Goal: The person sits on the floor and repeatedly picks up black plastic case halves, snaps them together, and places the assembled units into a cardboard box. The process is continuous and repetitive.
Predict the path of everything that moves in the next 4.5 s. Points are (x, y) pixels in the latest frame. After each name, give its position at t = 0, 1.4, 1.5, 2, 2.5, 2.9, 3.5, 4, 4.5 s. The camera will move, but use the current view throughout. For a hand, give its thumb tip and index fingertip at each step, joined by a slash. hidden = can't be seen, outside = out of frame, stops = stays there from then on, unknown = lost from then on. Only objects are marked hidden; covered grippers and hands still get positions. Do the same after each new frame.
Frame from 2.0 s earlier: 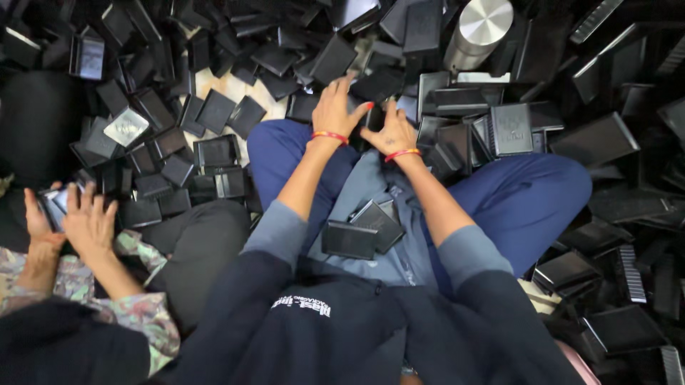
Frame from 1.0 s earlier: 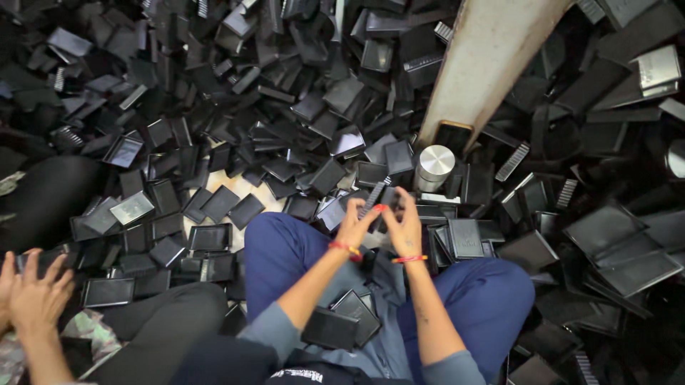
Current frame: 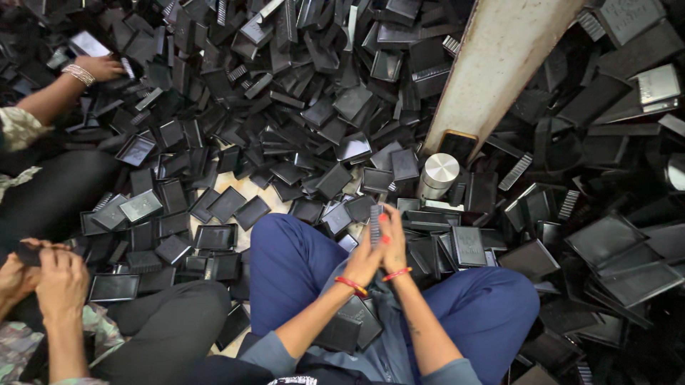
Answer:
black plastic case: (378, 226) (373, 295) stops
black plastic case half: hidden (366, 201) (366, 201) (411, 206) (415, 213) (396, 220) (382, 221) (387, 230) (379, 241)
black plastic case half: hidden hidden hidden (337, 206) (365, 208) (355, 212) (371, 217) (382, 230) (374, 240)
left hand: (383, 236)/(373, 216) (362, 223)/(359, 201) (361, 216)/(359, 201) (396, 242)/(396, 228) (368, 228)/(361, 197) (341, 208)/(361, 212) (372, 225)/(368, 208) (387, 249)/(382, 230) (384, 255)/(378, 235)
right hand: (381, 216)/(382, 206) (366, 229)/(369, 225) (372, 224)/(374, 220) (419, 202)/(420, 196) (423, 204)/(420, 198) (413, 211)/(407, 198) (385, 218)/(388, 204) (388, 215)/(400, 216) (387, 220)/(394, 231)

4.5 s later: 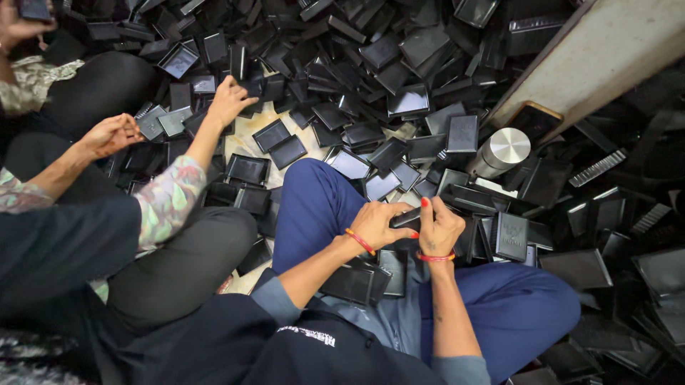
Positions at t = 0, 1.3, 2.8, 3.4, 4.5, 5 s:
black plastic case: (347, 283) (342, 295) (385, 307) (376, 261) hidden hidden
black plastic case: (374, 279) (359, 282) (396, 302) (397, 248) hidden hidden
black plastic case: (393, 272) (381, 304) (448, 250) (422, 232) hidden hidden
black plastic case half: (411, 218) (377, 274) (459, 242) (431, 227) hidden hidden
black plastic case half: (408, 219) (375, 273) (462, 243) (423, 224) hidden hidden
left hand: (414, 234)/(411, 212) (347, 305)/(355, 260) (382, 331)/(403, 279) (379, 259)/(382, 210) unknown
right hand: (426, 198)/(430, 212) (380, 276)/(387, 273) (450, 249)/(476, 237) (421, 241)/(442, 223) unknown

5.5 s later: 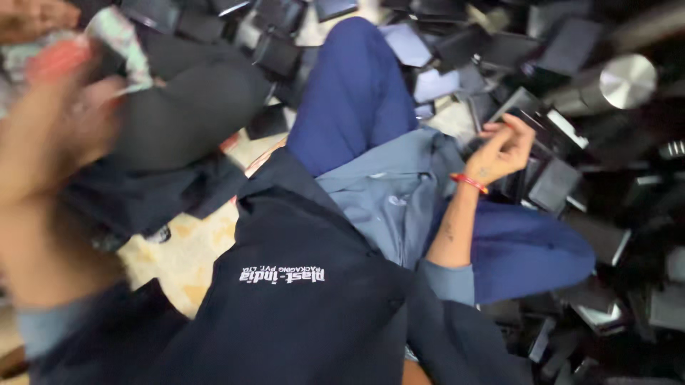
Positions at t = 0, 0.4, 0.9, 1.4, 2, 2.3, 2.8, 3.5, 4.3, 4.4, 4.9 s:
black plastic case half: (407, 45) (406, 68) (431, 122) (408, 97) (424, 126) (420, 124) (423, 121) (437, 143) (441, 138) (439, 138) (429, 131)
black plastic case half: hidden hidden hidden hidden (447, 157) (442, 154) (471, 145) (455, 148) (454, 147) (452, 146) (485, 168)
left hand: (134, 53)/(111, 24) (403, 87)/(411, 67) (430, 131)/(444, 105) (386, 72)/(423, 78) (419, 87)/(456, 112) (415, 90)/(453, 111) (413, 89)/(451, 103) (450, 127)/(465, 138) (444, 131)/(458, 128) (444, 130)/(457, 126) (441, 119)/(460, 115)
right hand: (511, 123)/(507, 114) (452, 133)/(447, 125) (440, 128)/(436, 122) (426, 117)/(431, 84) (459, 146)/(476, 118) (448, 150)/(454, 135) (476, 170)/(484, 177) (430, 154)/(470, 142) (436, 154)/(469, 133) (436, 154)/(467, 132) (491, 172)/(511, 151)

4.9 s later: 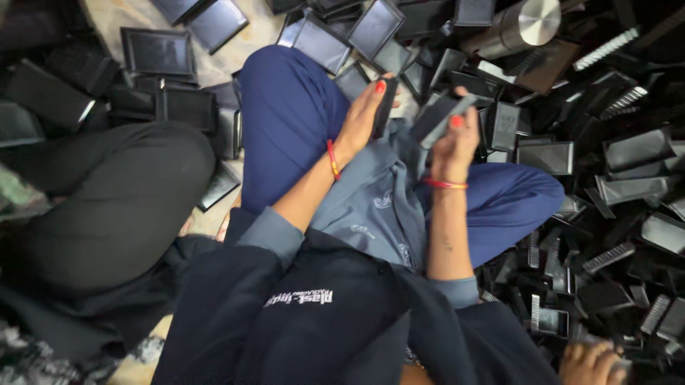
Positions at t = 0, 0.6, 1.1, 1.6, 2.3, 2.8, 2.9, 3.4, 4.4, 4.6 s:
black plastic case half: (383, 107) (369, 153) (283, 267) (219, 363) (269, 382) hidden hidden hidden hidden hidden
black plastic case half: (442, 119) (479, 123) (483, 127) (486, 130) (490, 130) (462, 141) (454, 139) (383, 141) (413, 127) (420, 128)
black plastic case: hidden hidden hidden hidden hidden (211, 174) (206, 192) (347, 180) (404, 183) (426, 181)
left hand: (385, 88)/(398, 75) (322, 121)/(325, 101) (243, 245)/(239, 214) (206, 363)/(211, 350) (234, 254)/(227, 247) (212, 196)/(217, 187) (210, 211)/(213, 196) (331, 178)/(323, 139) (402, 204)/(411, 153) (413, 202)/(432, 155)
right hand: (450, 121)/(457, 93) (509, 124)/(499, 95) (504, 136)/(481, 122) (511, 116)/(488, 111) (520, 129)/(493, 107) (481, 141)/(474, 124) (470, 141)/(467, 124) (381, 154)/(389, 120) (426, 125)/(422, 107) (437, 126)/(431, 106)

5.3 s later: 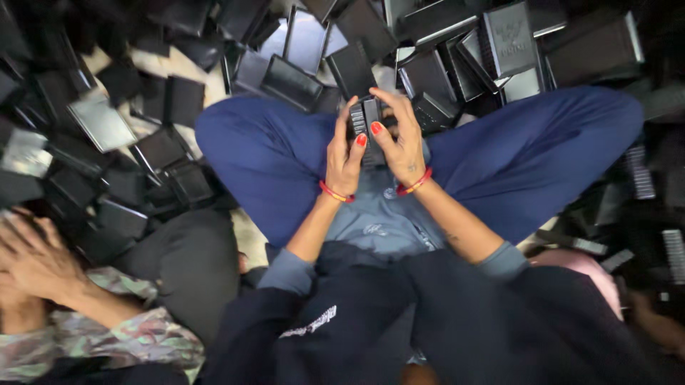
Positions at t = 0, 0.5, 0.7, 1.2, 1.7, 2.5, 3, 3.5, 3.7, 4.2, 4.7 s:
black plastic case half: (372, 123) (387, 137) (397, 146) (416, 119) (319, 117) (322, 128) (317, 126) (339, 98) (342, 127) (353, 125) (355, 126)
black plastic case: (360, 126) (373, 151) (373, 156) (377, 190) (370, 194) stops
black plastic case half: hidden hidden hidden hidden hidden hidden outside (339, 81) (356, 100) (381, 115) (367, 119)
left hand: (363, 136)/(352, 101) (390, 167)/(372, 126) (389, 168)/(378, 140) (381, 200)/(377, 161) (362, 132)/(319, 85) (315, 119)/(346, 84) (309, 117)/(341, 81) (320, 94)/(348, 79) (349, 113)/(351, 83) (344, 110)/(355, 90) (348, 111)/(360, 95)
right hand: (371, 128)/(375, 93) (373, 138)/(388, 100) (399, 156)/(407, 129) (426, 122)/(436, 88) (386, 58)/(383, 51) (312, 68)/(323, 57) (305, 4)/outside (349, 130)/(344, 116) (356, 119)/(363, 108) (380, 107)/(376, 79) (364, 114)/(365, 82)

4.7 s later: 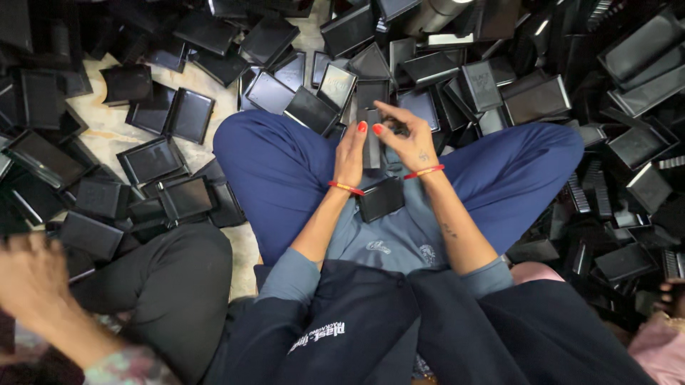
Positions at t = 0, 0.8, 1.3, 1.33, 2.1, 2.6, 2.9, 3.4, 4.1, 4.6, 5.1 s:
black plastic case half: (370, 139) (383, 142) (389, 175) (390, 181) (385, 194) stops
black plastic case half: (376, 137) (391, 139) (393, 174) (394, 180) hidden hidden hidden hidden hidden hidden hidden
black plastic case half: hidden hidden hidden hidden (437, 69) (355, 142) (341, 131) (357, 142) (352, 131) (354, 125) (387, 157)
black plastic case half: hidden hidden hidden hidden (374, 98) (374, 98) (368, 95) (367, 130) (360, 128) (360, 123) (394, 153)
left hand: (360, 129)/(366, 120) (370, 132)/(369, 127) (383, 153)/(381, 155) (386, 157)/(383, 158) (384, 148)/(384, 135) (326, 125)/(345, 104) (313, 125)/(323, 98) (343, 120)/(349, 96) (344, 124)/(350, 104) (345, 123)/(350, 106) (393, 170)/(387, 140)
right hand: (377, 130)/(378, 105) (384, 128)/(403, 126) (390, 172)/(400, 175) (391, 174)/(402, 180) (440, 74)/(442, 59) (360, 164)/(370, 138) (356, 113)/(374, 71) (359, 141)/(366, 97) (353, 126)/(354, 101) (355, 121)/(355, 104) (409, 129)/(414, 134)

